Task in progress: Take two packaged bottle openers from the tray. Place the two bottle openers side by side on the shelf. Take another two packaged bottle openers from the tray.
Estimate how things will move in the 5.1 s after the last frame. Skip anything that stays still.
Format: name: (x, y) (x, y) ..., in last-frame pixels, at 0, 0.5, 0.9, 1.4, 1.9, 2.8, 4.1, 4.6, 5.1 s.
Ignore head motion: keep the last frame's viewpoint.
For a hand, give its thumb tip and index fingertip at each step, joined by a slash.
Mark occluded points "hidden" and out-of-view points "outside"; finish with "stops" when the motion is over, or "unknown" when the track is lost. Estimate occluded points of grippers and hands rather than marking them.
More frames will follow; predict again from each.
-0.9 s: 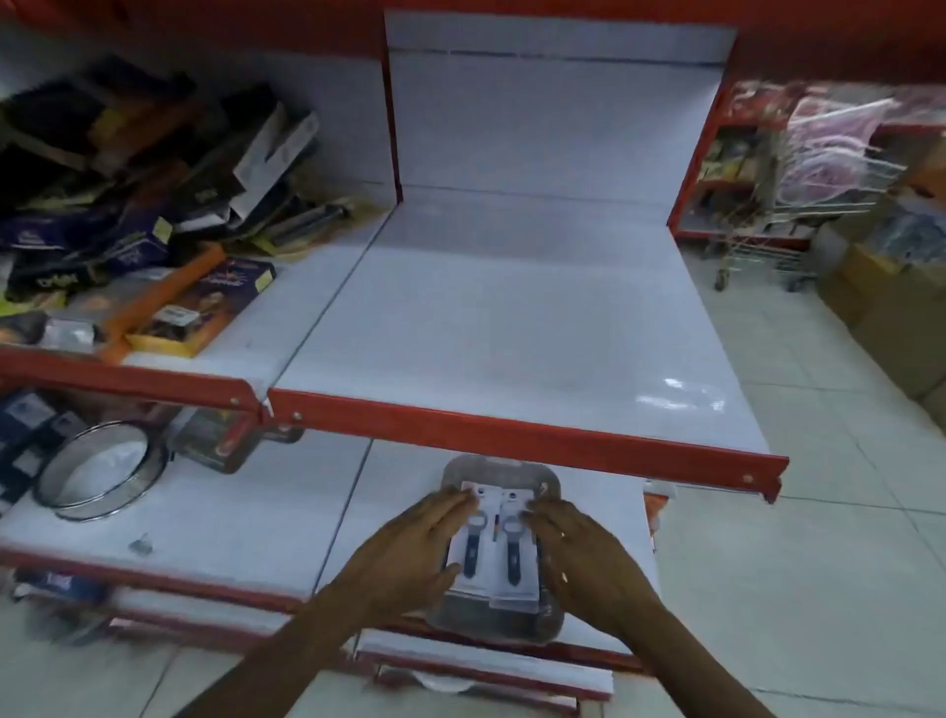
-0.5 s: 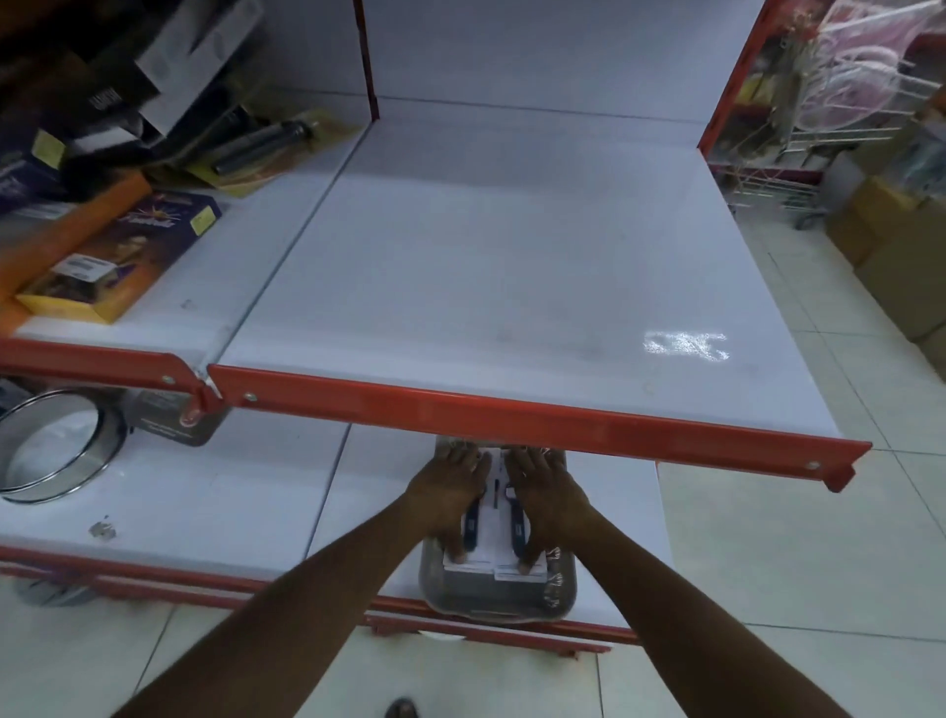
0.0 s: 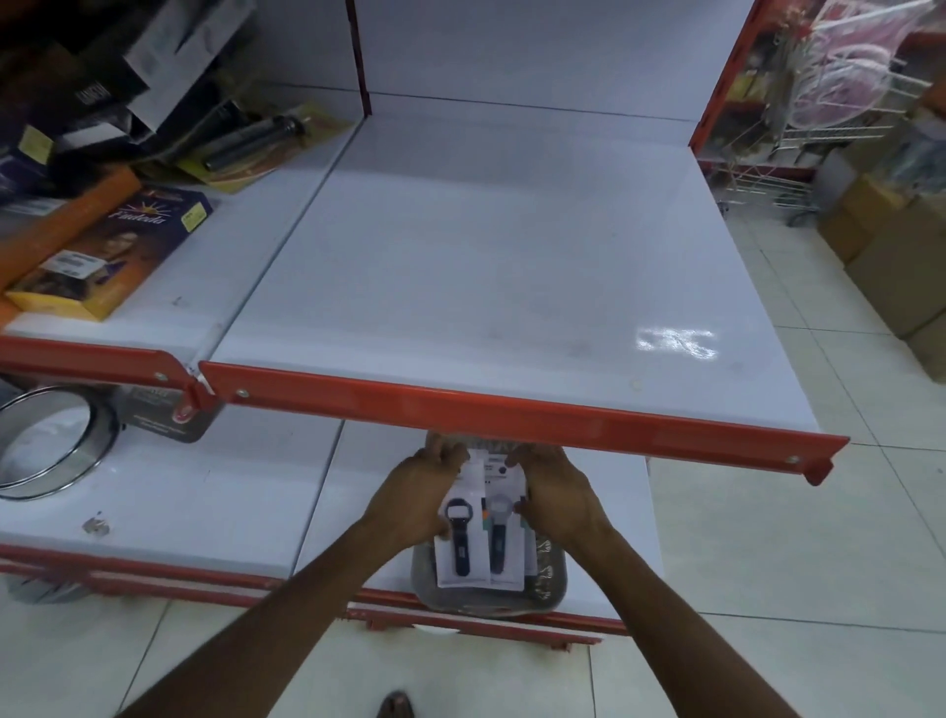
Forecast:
packaged dark-handled bottle opener: (460, 527) (455, 534) (399, 432) (453, 297) (463, 320) stops
packaged dark-handled bottle opener: (501, 524) (504, 528) (540, 511) (561, 300) (554, 326) (546, 342) stops
packaged white-handled bottle opener: hidden hidden (480, 546) (480, 546) (480, 546) (480, 546) (480, 546) (472, 546) (456, 592)
packaged white-handled bottle opener: hidden hidden (530, 542) (530, 542) (530, 542) (530, 542) (530, 542) (513, 546) (541, 700)
left hand: (450, 536)/(463, 453) (442, 523)/(461, 489) (367, 364)/(333, 313) (450, 248)/(427, 208) (467, 354)/(479, 277) (464, 360)/(482, 279) (478, 543)/(490, 439) (457, 537)/(472, 445) (450, 529)/(459, 501)
right hand: (510, 521)/(505, 451) (516, 512)/(508, 459) (594, 453)/(574, 411) (570, 234)/(566, 214) (558, 364)/(556, 285) (543, 376)/(548, 287) (506, 559)/(504, 465) (505, 497)/(509, 440) (521, 511)/(511, 501)

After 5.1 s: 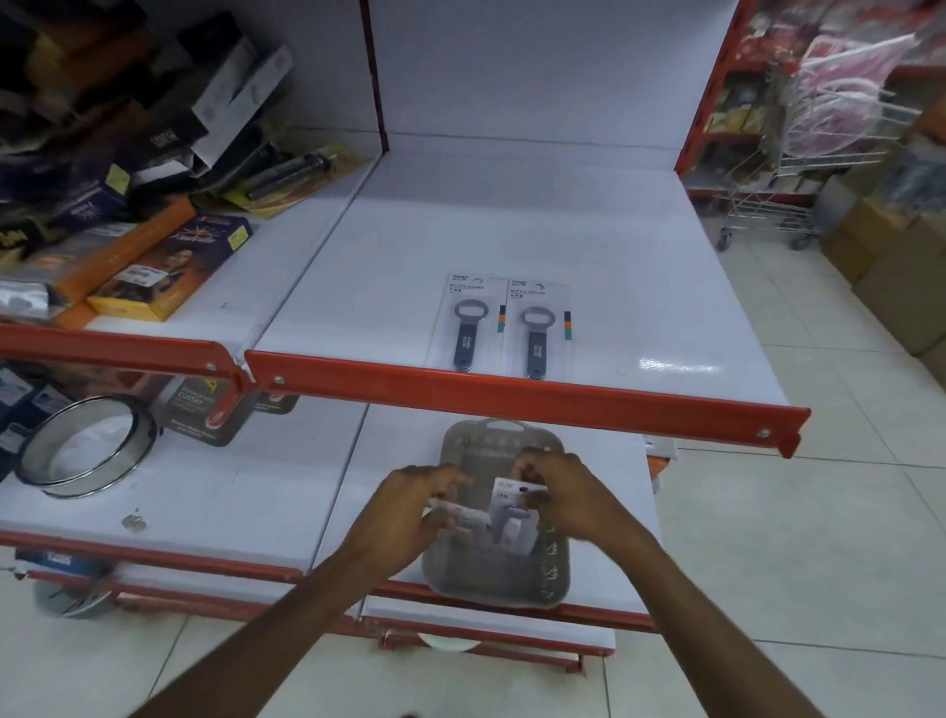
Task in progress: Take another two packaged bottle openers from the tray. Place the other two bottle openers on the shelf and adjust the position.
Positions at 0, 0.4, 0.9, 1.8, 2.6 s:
packaged white-handled bottle opener: (461, 518) (498, 472) (630, 299) (624, 331) (608, 338)
packaged white-handled bottle opener: (514, 517) hidden (808, 279) outside outside
left hand: (460, 513)/(467, 486) (461, 386)/(443, 333) (590, 240)/(587, 210) (613, 357)/(612, 293) (581, 339)/(586, 265)
right hand: (525, 498)/(515, 487) (629, 353)/(624, 320) (713, 219)/(686, 211) (685, 354)/(667, 307) (646, 345)/(649, 296)

